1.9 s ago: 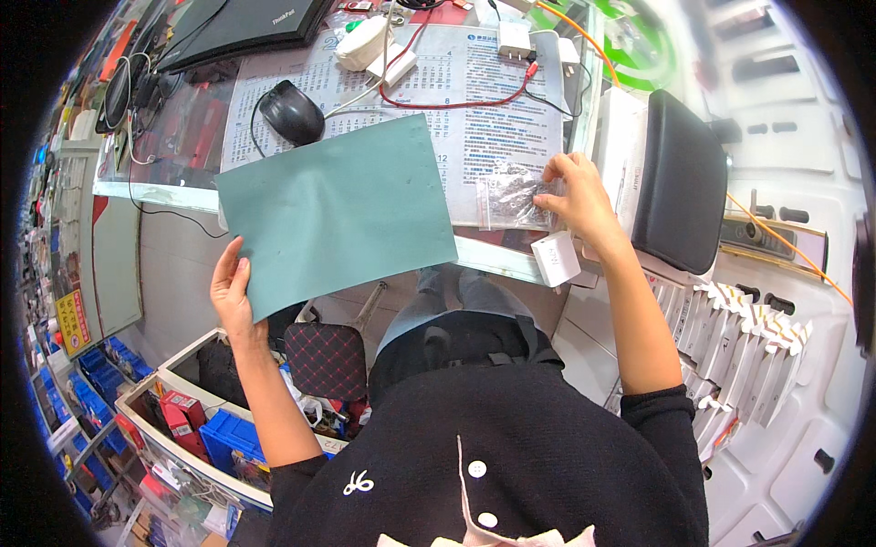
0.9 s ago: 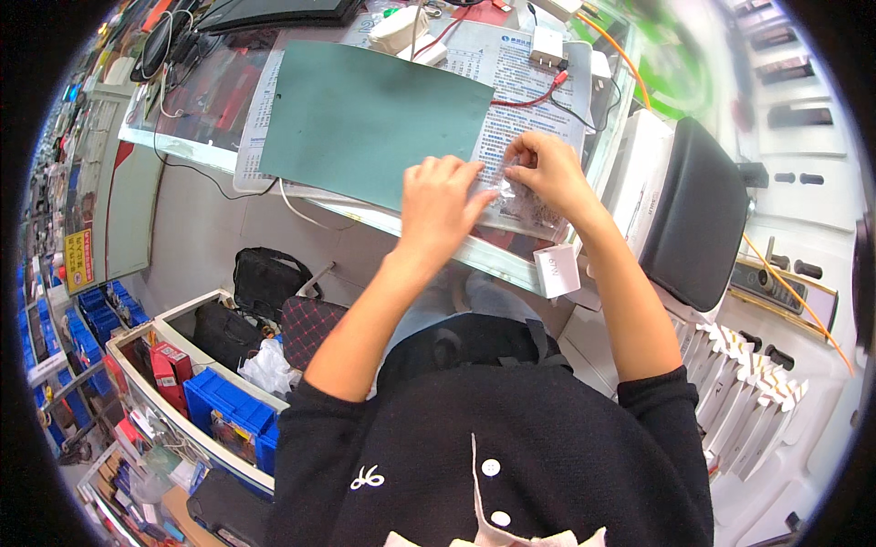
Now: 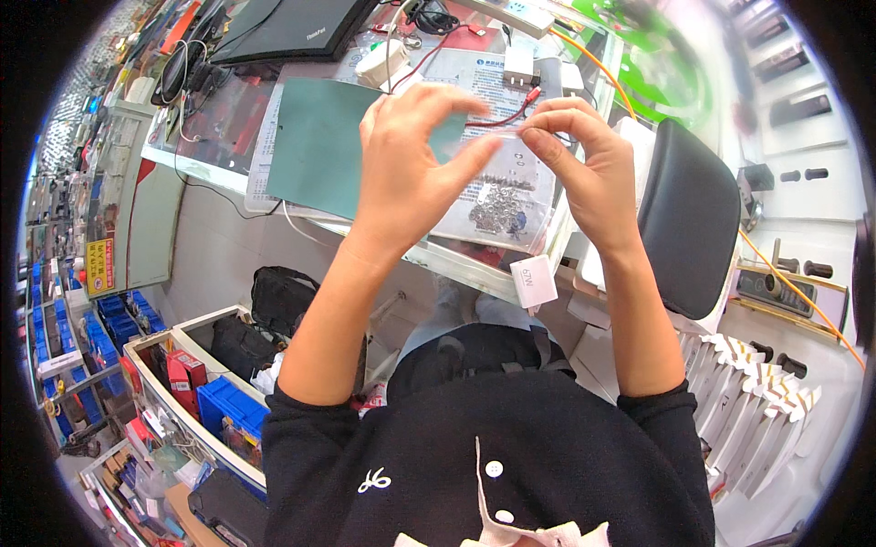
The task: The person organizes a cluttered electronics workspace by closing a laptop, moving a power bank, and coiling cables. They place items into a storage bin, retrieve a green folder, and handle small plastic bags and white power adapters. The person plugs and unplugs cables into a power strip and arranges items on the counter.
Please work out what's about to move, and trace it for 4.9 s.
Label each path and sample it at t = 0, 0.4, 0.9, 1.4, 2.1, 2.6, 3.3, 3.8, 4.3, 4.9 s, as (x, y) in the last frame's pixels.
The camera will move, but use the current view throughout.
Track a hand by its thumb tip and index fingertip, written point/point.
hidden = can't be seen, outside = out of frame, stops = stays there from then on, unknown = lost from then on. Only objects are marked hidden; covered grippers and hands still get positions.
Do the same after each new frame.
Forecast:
clear zip bag of small metal parts: (502, 191) (490, 181) (489, 182) (510, 162) (572, 453) (554, 450) (510, 382) (513, 374) (486, 355) (495, 363)
blue-grey plastic drawer: hidden hidden hidden hidden hidden hidden hidden hidden (560, 271) (553, 249)
left hand: (490, 131)/(478, 121) (465, 129)/(456, 116) (417, 180)/(429, 164) (523, 147)/(537, 135) (578, 468)/(591, 469) (542, 455)/(555, 457) (509, 386)/(527, 377) (540, 284)/(543, 285) (536, 250)/(539, 252) (537, 253)/(541, 251)
right hand: (523, 136)/(522, 129) (544, 166)/(558, 160) (518, 173)/(526, 172) (577, 172)/(578, 156) (593, 472)/(599, 473) (555, 469)/(563, 470) (501, 381)/(507, 378) (520, 376)/(521, 374) (489, 359)/(491, 357) (496, 367)/(497, 365)

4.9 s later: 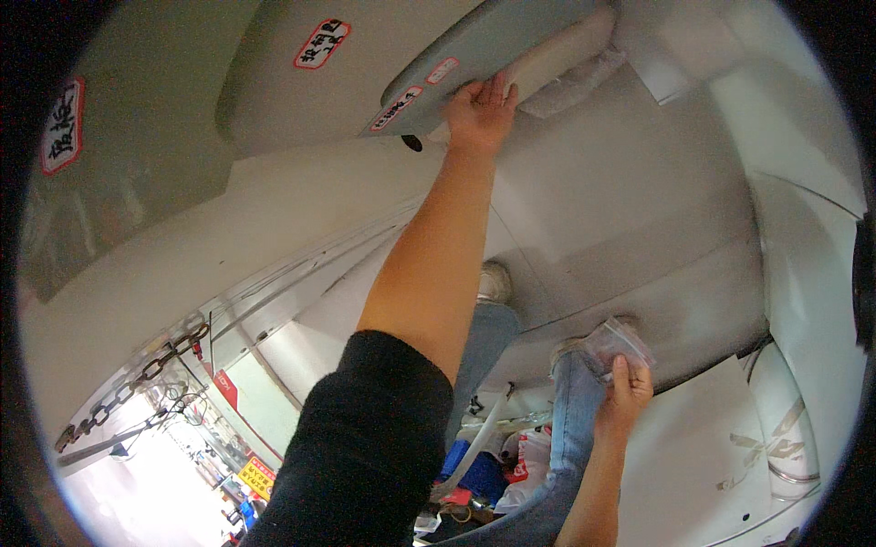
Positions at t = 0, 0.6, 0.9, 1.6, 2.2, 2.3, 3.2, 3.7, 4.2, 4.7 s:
clear zip bag of small metal parts: (615, 347) (537, 28) (537, 28) hidden hidden hidden hidden hidden hidden hidden
blue-grey plastic drawer: (486, 48) (575, 155) (570, 150) (521, 56) (512, 47) (508, 49) (542, 70) (496, 28) (501, 2) (501, 2)
left hand: (471, 85)/(479, 74) (534, 169)/(547, 156) (526, 167)/(543, 164) (487, 99)/(495, 96) (488, 89)/(500, 82) (483, 90)/(497, 84) (440, 430)/(432, 406) (441, 419)/(436, 389) (434, 414)/(432, 388) (432, 412)/(426, 392)
right hand: (618, 360)/(621, 350) (613, 174)/(611, 147) (597, 335)/(612, 319) (548, 377)/(550, 371) (566, 352)/(565, 340) (562, 352)/(563, 341) (596, 73)/(569, 90) (541, 16)/(535, 39) (536, 76)/(556, 93) (561, 66)/(546, 57)

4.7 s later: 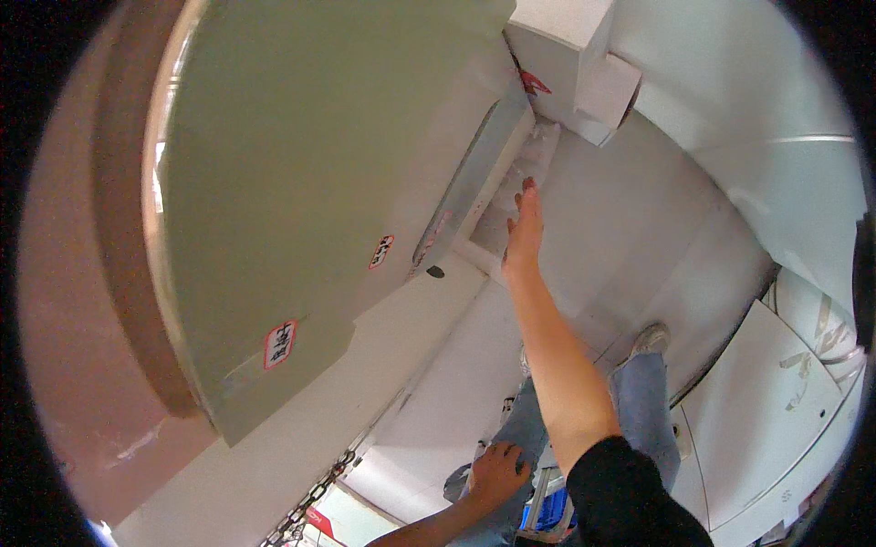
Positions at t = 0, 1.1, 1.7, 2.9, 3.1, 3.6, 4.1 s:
left hand: (526, 465)/(516, 453) (540, 469)/(527, 459) (484, 528)/(479, 505) unknown
right hand: (520, 183)/(506, 171) (236, 284)/(227, 183) unknown

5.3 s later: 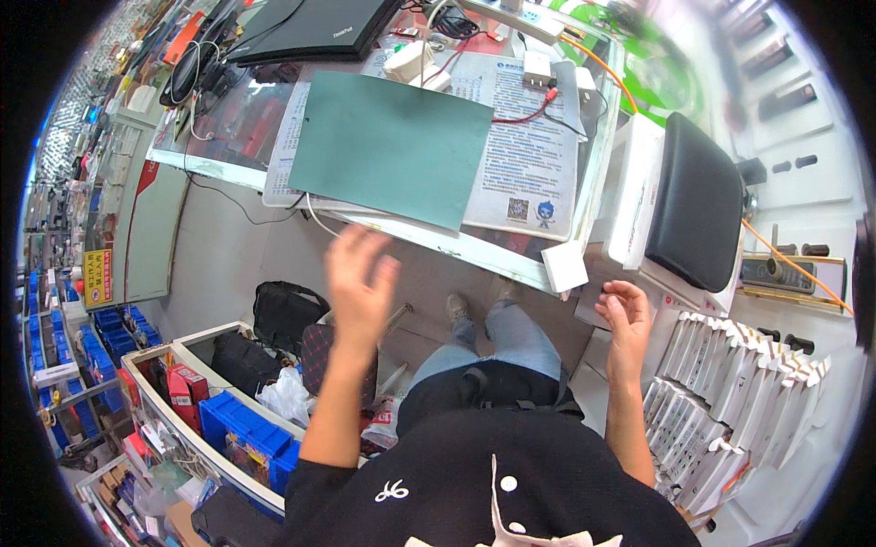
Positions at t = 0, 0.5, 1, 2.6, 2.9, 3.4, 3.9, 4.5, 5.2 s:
green rectangular mat: (391, 148) (408, 152) (512, 211) (463, 199) stops
white 67W charger: (564, 267) hidden hidden (581, 194) (515, 170) (515, 170) (515, 170) (539, 150) (566, 34)
white multi-port USB charger: (537, 68) (537, 68) (537, 68) (481, 168) (470, 164) stops
white power strip: (513, 14) (513, 14) (513, 14) (513, 14) (513, 14) (503, 26) (515, 35) (506, 28) (506, 28)
left hand: (389, 262)/(382, 241) (317, 157)/(304, 144) (331, 182)/(344, 171) (461, 200)/(501, 165) (402, 9)/outside outside (453, 14)/(456, 9) (352, 76)/(366, 56) (326, 171)/(340, 153)
right hand: (611, 299)/(613, 285) (511, 207)/(517, 177) (616, 239)/(617, 230) (564, 224)/(603, 183) (527, 147)/(549, 98) (549, 62)/(561, 35) (573, 59)/(581, 39) (526, 171)/(566, 130) (582, 47)/(569, 27)

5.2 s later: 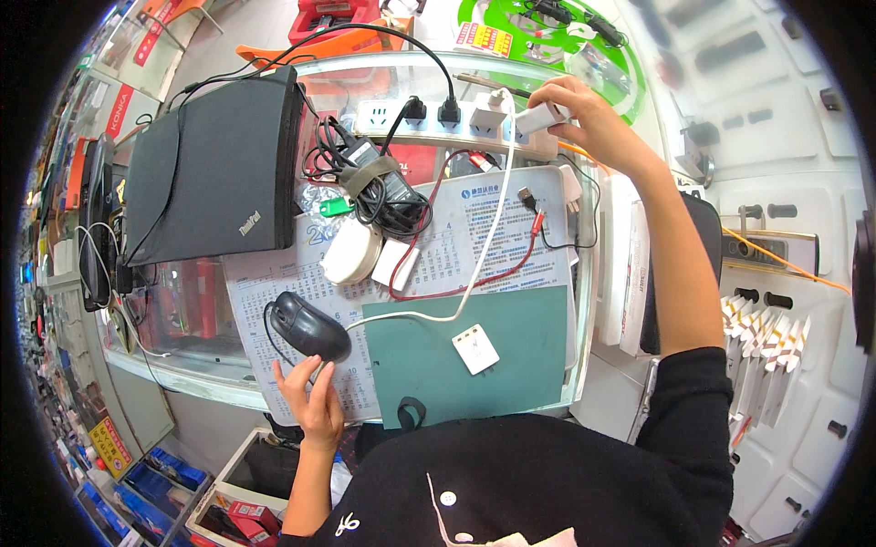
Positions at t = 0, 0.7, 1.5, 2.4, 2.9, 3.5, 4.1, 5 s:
white 67W charger: (537, 119) (530, 109) (521, 107) (528, 102) stops
round white tape-wrapped device: (352, 252) (352, 252) (352, 252) (364, 228) (247, 326) (285, 326) (329, 299) (337, 317)
keys with green tag: (334, 205) (334, 205) (334, 205) (334, 205) (330, 206) (499, 265) (495, 268) (514, 328)
left hand: (324, 381)/(330, 365) (325, 385)/(326, 367) (315, 380)/(310, 364) (374, 248)/(350, 196) (255, 337)/(220, 300) (296, 339)/(260, 301) (342, 313)/(313, 268) (349, 333)/(307, 286)
right hand: (553, 126)/(536, 101) (546, 118)/(519, 105) (525, 120)/(516, 63) (525, 270)/(469, 276) (354, 217)/(341, 210) (518, 236)/(510, 221) (518, 283)/(521, 258) (535, 327)/(531, 306)

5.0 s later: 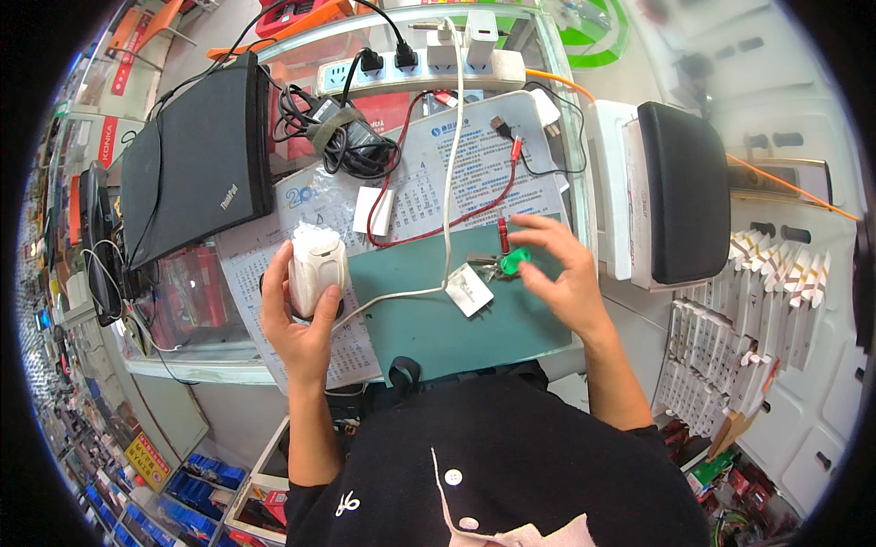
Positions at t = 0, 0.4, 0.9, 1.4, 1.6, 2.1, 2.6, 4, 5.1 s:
round white tape-wrapped device: (316, 271) (298, 275) (276, 280) (283, 274) (280, 277) (295, 265) (307, 260) (299, 262) (440, 193)
red USB cable: (379, 243) (380, 245) (415, 273) (374, 264) stops
thin black USB cable: (550, 172) (550, 172) (550, 172) (518, 158) (597, 130) (547, 236) stops
small white plug adapter: (545, 109) (545, 109) (545, 109) (545, 109) (545, 109) (545, 109) (537, 105) (460, 169) (460, 169)
left hand: (332, 287)/(284, 244) (310, 288)/(266, 252) (286, 289)/(240, 262) (293, 283)/(248, 252) (292, 283)/(247, 252) (309, 275)/(264, 240) (319, 271)/(277, 236) (310, 274)/(267, 241) (436, 228)/(422, 172)
right hand: (529, 260)/(520, 236) (516, 181)/(509, 171) (511, 208)/(504, 176) (530, 162)/(540, 158) (587, 158)/(587, 156) (574, 134)/(569, 108) (548, 135)/(534, 86) (570, 124)/(572, 115) (508, 200)/(507, 178)

